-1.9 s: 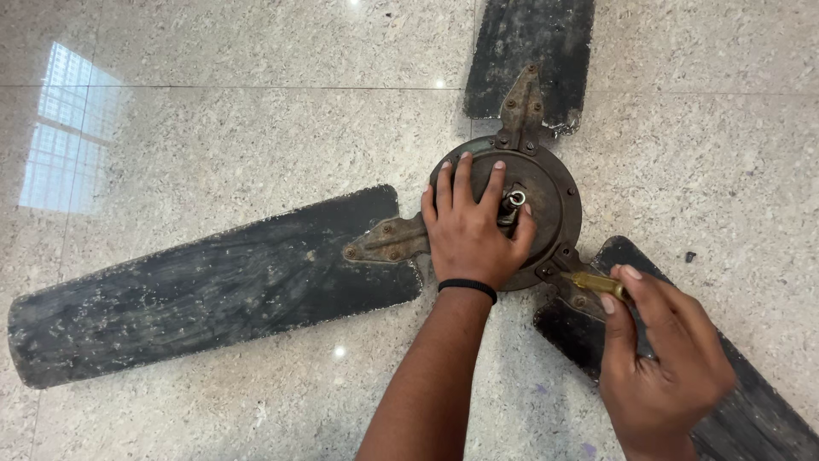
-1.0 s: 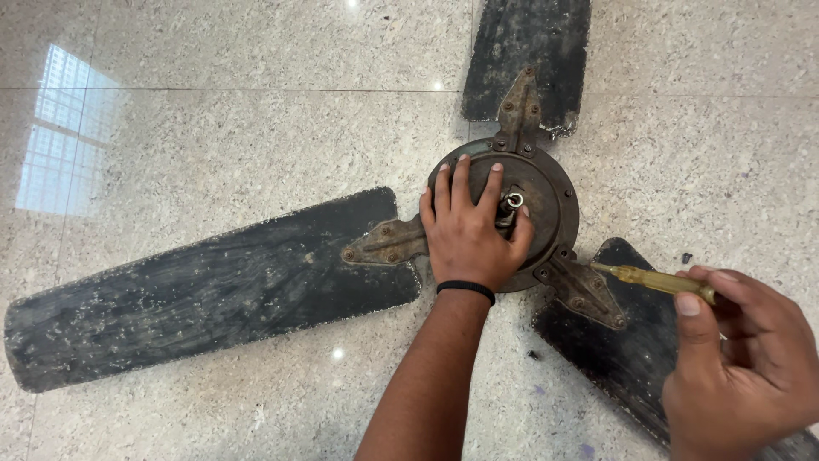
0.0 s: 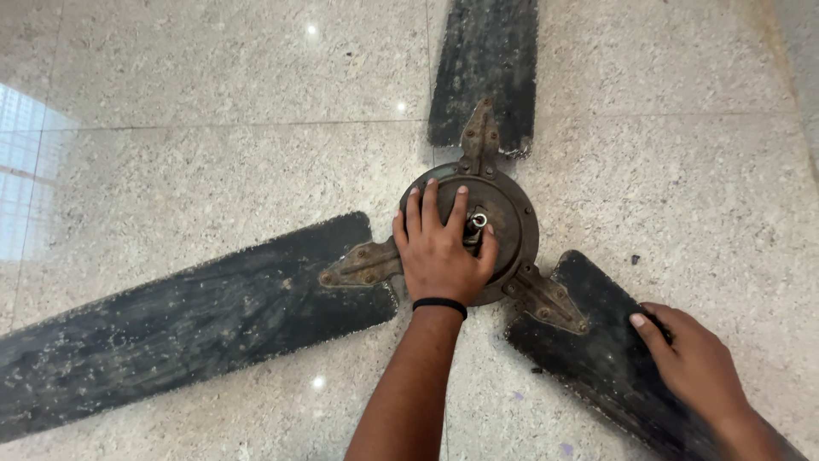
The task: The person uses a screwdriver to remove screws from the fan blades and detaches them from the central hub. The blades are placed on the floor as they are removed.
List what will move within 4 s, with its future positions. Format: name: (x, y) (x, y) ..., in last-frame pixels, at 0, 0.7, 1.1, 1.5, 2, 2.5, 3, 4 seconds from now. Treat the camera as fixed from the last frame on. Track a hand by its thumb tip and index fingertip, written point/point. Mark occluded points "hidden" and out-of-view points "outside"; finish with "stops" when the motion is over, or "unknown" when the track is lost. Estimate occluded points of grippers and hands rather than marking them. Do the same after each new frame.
yellow-handled screwdriver: hidden hidden (740, 255) hidden hidden hidden (607, 349) hidden
single black fan blade with bracket: (640, 378) (737, 277) (697, 238) (688, 234) (690, 236) (690, 236) (690, 236) (643, 216)
small dark screw: (635, 259) (635, 259) (635, 259) (635, 259) (623, 257) (535, 293) stops
small dark screw: (536, 371) (536, 371) (536, 371) (536, 371) (536, 371) (536, 371) (520, 294) (517, 305)
right hand: (636, 318)/(644, 306) (664, 307)/(684, 312) (648, 297)/(673, 296) (640, 291)/(639, 276) (617, 264)/(624, 254) (533, 343)/(541, 322) (520, 310)/(520, 300) (607, 281)/(660, 261)

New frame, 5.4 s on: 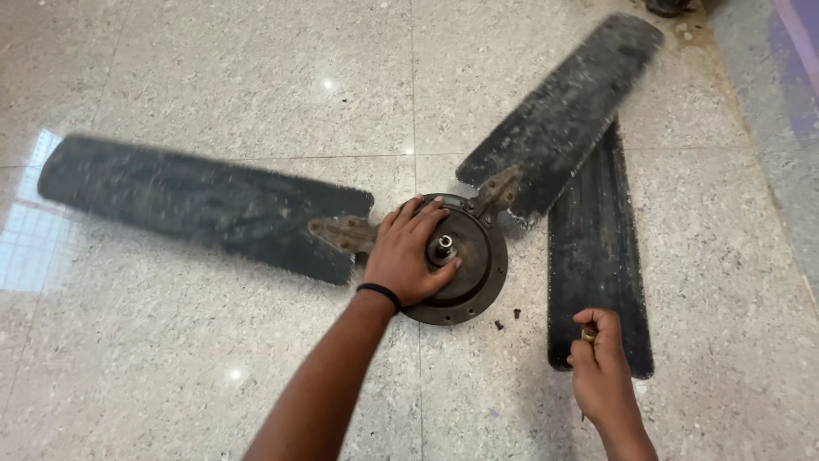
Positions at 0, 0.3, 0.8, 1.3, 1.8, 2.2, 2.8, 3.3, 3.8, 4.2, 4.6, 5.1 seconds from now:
yellow-handled screwdriver: (587, 336) (592, 338) (601, 342) (604, 338) (585, 338) (577, 317) (530, 288) (518, 289) (511, 293) stops
ceiling fan hub with blades: (442, 259) (441, 258) (442, 265) (438, 267) (425, 294) (423, 288) stops
left hand: (459, 262)/(447, 211) (448, 266)/(448, 219) (461, 255)/(445, 225) (449, 252)/(442, 230) (434, 283)/(433, 258) (435, 266)/(423, 240) stops
right hand: (581, 340)/(579, 317) (601, 327)/(594, 306) (574, 333)/(582, 306) (578, 331)/(583, 302) (584, 321)/(580, 284) (581, 295)/(584, 278) (549, 287)/(557, 269) (535, 291)/(542, 275) (519, 299)/(524, 281) (518, 299)/(526, 280) (511, 295)/(520, 274) (519, 299)/(518, 279)

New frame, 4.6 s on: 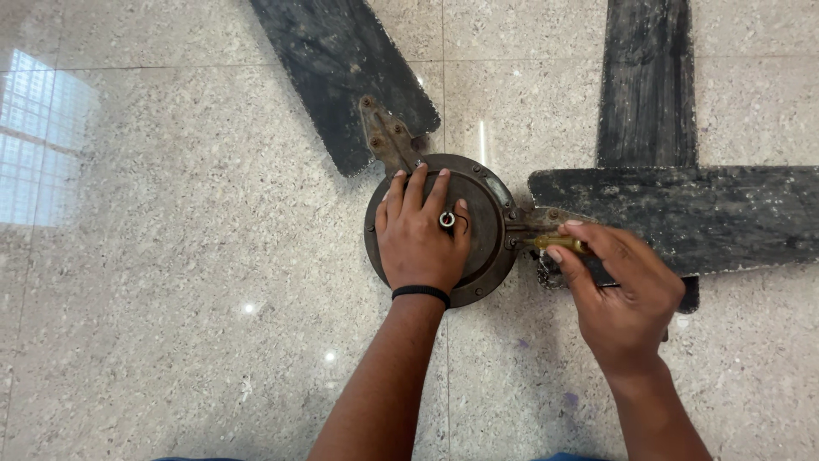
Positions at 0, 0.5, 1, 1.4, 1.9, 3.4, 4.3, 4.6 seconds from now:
right hand: (553, 247)/(568, 223) (562, 251)/(564, 229) (564, 255)/(563, 229) (545, 255)/(558, 257) (579, 243)/(576, 249) (563, 247)/(572, 256) (580, 248)/(564, 243) (557, 242)/(543, 237)

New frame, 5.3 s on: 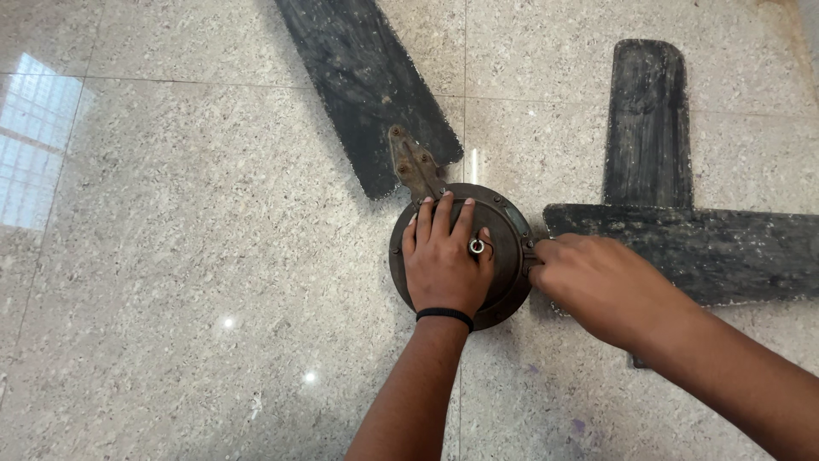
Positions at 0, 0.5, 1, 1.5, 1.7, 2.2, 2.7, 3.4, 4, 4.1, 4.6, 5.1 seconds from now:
right hand: (569, 280)/(551, 279) (572, 286)/(572, 275) (593, 272)/(576, 270) (535, 274)/(545, 260) (549, 282)/(563, 264) (563, 286)/(574, 272) (556, 281)/(559, 276) (546, 265)/(551, 221) (579, 274)/(591, 252) (583, 263)/(595, 243) (577, 269)/(582, 253) (572, 267)/(581, 251)

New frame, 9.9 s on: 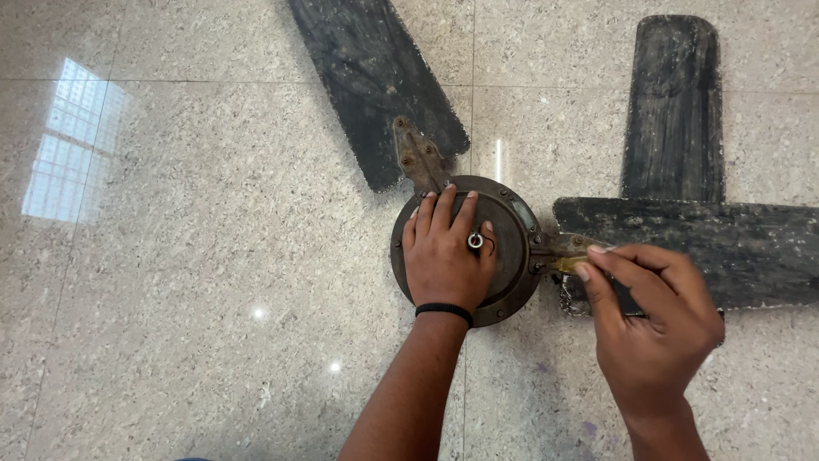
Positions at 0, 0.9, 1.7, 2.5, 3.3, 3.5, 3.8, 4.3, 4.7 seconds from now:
yellow-handled screwdriver: (567, 264) (574, 259) (583, 257) (579, 261) (577, 254) (573, 259) (575, 254) (577, 252) (569, 249)
right hand: (583, 260)/(594, 247) (599, 256)/(600, 237) (600, 252)/(609, 228) (590, 258)/(603, 238) (601, 253)/(604, 237) (587, 255)/(599, 240) (594, 255)/(599, 235) (598, 249)/(600, 232) (582, 254)/(589, 231)

